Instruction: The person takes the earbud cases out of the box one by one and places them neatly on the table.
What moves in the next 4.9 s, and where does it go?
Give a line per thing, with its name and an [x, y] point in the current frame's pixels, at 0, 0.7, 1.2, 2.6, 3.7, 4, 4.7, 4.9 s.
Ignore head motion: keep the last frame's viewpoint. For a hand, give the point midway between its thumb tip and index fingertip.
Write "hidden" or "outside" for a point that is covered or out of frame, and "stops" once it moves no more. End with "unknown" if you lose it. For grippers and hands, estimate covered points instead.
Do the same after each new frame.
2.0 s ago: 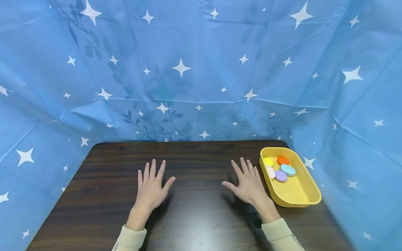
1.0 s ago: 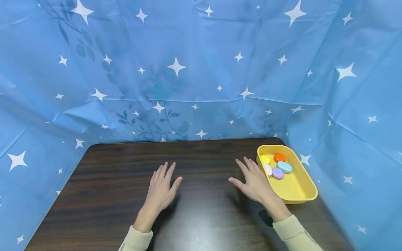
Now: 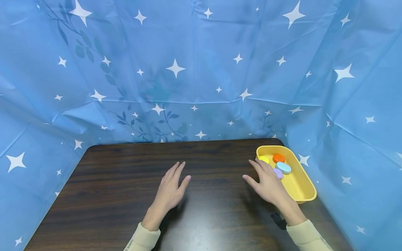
left hand: [190, 170] [197, 170] [198, 169] [209, 169] [222, 169] [227, 168] [235, 167] [237, 167]
right hand: [251, 169] [262, 168] [269, 167] [290, 163] [303, 165] stops

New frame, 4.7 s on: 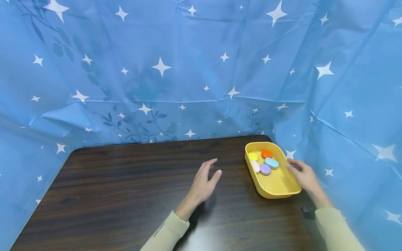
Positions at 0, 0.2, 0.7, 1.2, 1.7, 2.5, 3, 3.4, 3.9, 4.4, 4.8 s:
left hand: [222, 165] [225, 165] [229, 165] [233, 165] [240, 165] [249, 165] [252, 166] [257, 168] stops

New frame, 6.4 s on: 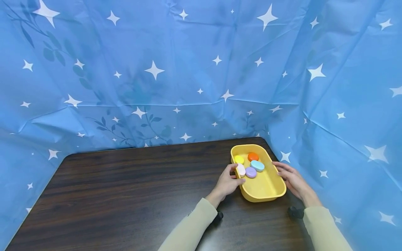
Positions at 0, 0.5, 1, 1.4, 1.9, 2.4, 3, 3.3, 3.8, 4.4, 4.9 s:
yellow plastic box: [258, 173] [256, 173] [254, 173] [252, 173] [251, 174] [248, 174] [246, 174] [244, 174] [242, 175] [241, 175] [238, 175]
left hand: [245, 173] [242, 172] [241, 172] [238, 172] [237, 172] [235, 173] [232, 173] [230, 173] [229, 174] [227, 174] [225, 175]
right hand: [278, 168] [276, 168] [275, 168] [272, 168] [272, 168] [269, 169] [266, 169] [265, 170] [263, 169] [262, 169] [259, 170]

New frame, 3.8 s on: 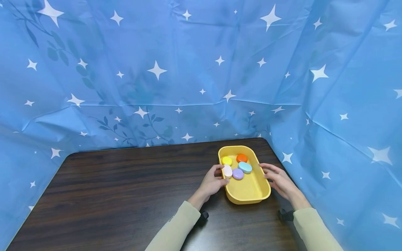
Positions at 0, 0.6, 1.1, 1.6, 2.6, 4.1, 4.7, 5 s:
yellow plastic box: [244, 175] [242, 175] [240, 175] [238, 175] [231, 177] [222, 178] [218, 178] [216, 179]
left hand: [230, 174] [229, 175] [226, 175] [224, 175] [217, 176] [207, 178] [202, 179] [201, 179]
right hand: [265, 170] [263, 170] [261, 170] [259, 170] [251, 171] [243, 173] [238, 174] [237, 174]

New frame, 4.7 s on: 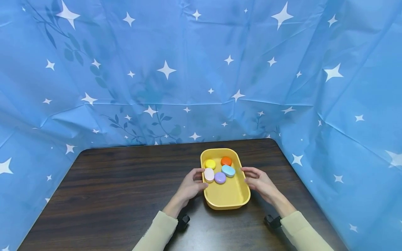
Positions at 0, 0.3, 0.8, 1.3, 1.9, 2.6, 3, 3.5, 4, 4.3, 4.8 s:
yellow plastic box: [225, 178] [223, 179] [220, 180] [218, 180] [214, 180] [210, 181] [208, 182] [203, 183] [200, 183] [197, 183] [193, 184]
left hand: [210, 178] [208, 178] [205, 179] [202, 179] [198, 180] [194, 181] [191, 182] [187, 182] [184, 183] [181, 183] [177, 184]
right hand: [246, 174] [244, 174] [241, 175] [239, 175] [235, 176] [231, 177] [229, 178] [225, 179] [221, 179] [218, 180] [215, 181]

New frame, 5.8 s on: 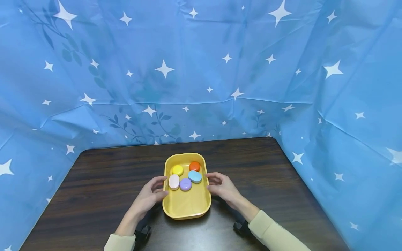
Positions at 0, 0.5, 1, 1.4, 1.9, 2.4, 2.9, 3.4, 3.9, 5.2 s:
yellow plastic box: [187, 186] [183, 187] [177, 187] [174, 187] [171, 186] stops
left hand: [170, 186] [166, 186] [160, 187] [157, 187] [154, 186] stops
right hand: [209, 182] [204, 183] [199, 183] [197, 183] [193, 183] [192, 182] [193, 178] [194, 174] [189, 173] [177, 170]

